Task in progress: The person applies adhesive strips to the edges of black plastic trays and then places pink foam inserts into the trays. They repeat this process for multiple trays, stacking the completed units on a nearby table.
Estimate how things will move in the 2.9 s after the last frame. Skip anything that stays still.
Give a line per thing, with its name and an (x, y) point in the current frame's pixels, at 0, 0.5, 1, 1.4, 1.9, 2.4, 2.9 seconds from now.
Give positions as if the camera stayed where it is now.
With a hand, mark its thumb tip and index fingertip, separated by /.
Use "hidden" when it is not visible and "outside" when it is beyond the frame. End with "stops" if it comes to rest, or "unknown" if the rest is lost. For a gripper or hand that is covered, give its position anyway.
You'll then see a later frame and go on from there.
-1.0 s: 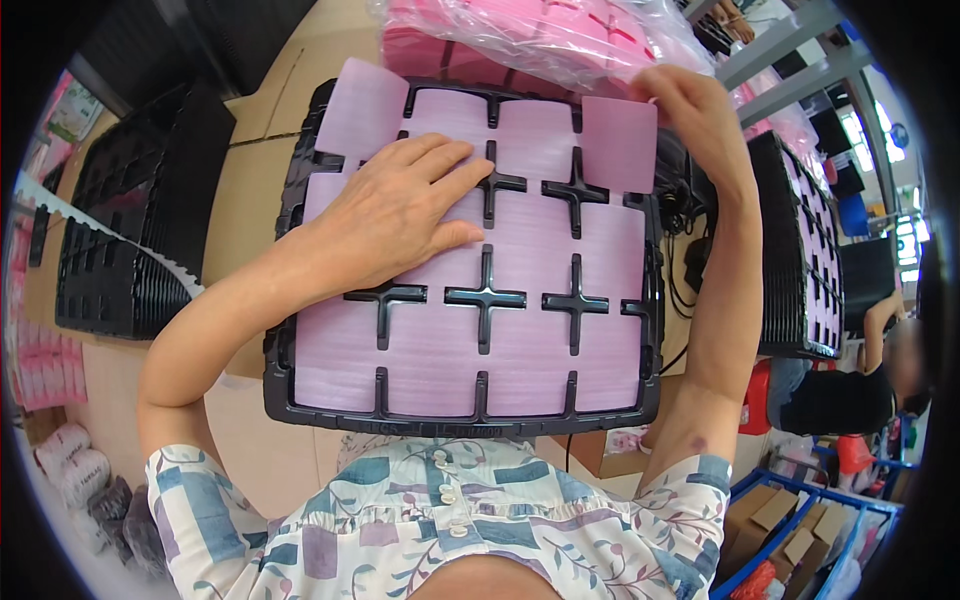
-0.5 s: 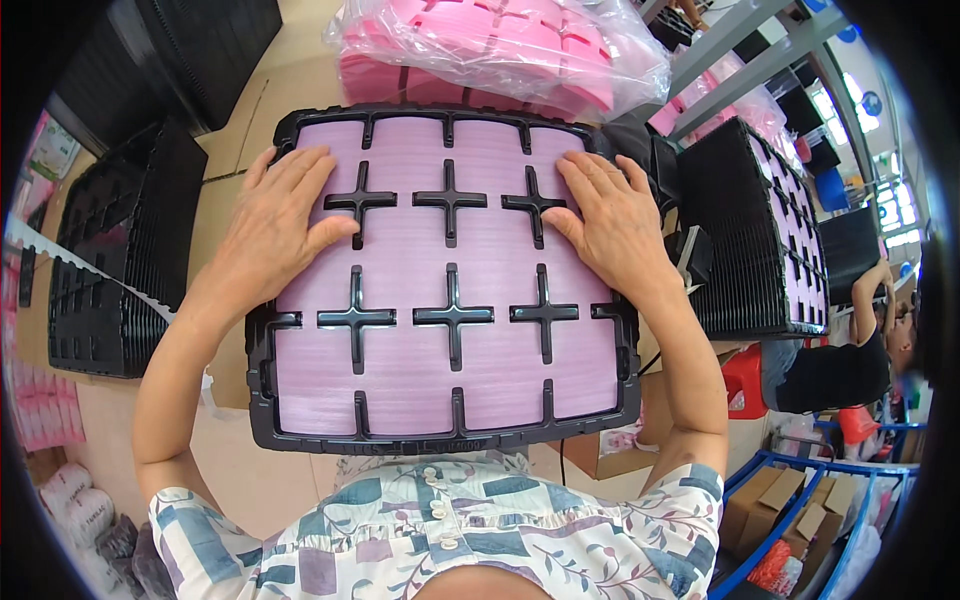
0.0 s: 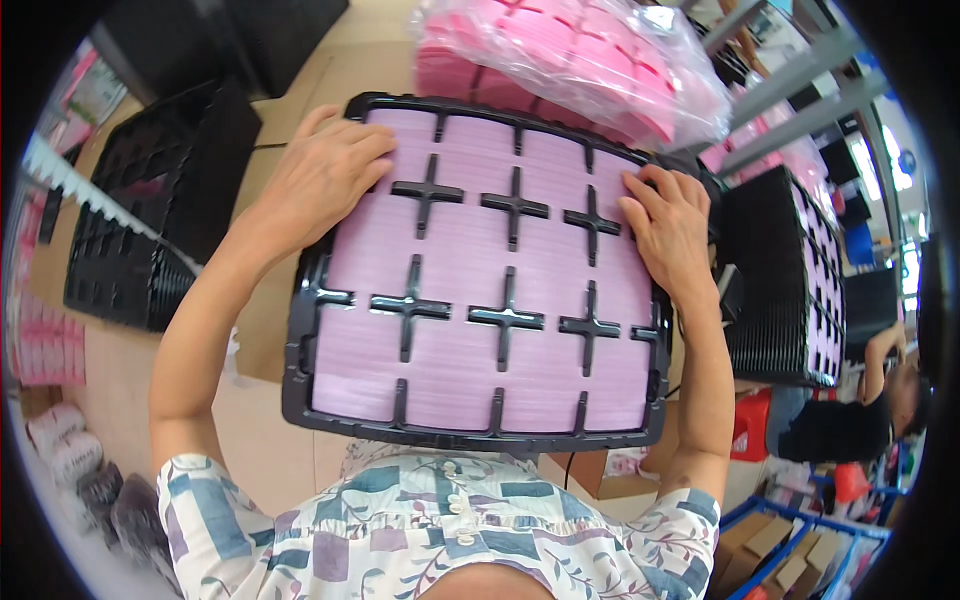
pink foam insert sheet: (507, 262) (478, 256) (469, 269) (478, 261) (483, 268) (691, 316) (816, 285)
black plastic tray: (506, 270) (506, 270) (506, 270) (506, 270) (485, 264) (649, 293) (805, 281)
left hand: (376, 166)/(389, 141) (345, 146)/(363, 121) (354, 351)/(356, 287) (355, 449)/(345, 382) (302, 363)/(297, 290) (304, 479)/(284, 265) (800, 287)/(750, 226)
right hand: (623, 202)/(634, 179) (655, 192)/(651, 169) (615, 445)/(636, 379) (616, 454)/(634, 392) (641, 419)/(676, 364) (724, 488)/(746, 411) (841, 379)/(841, 364)

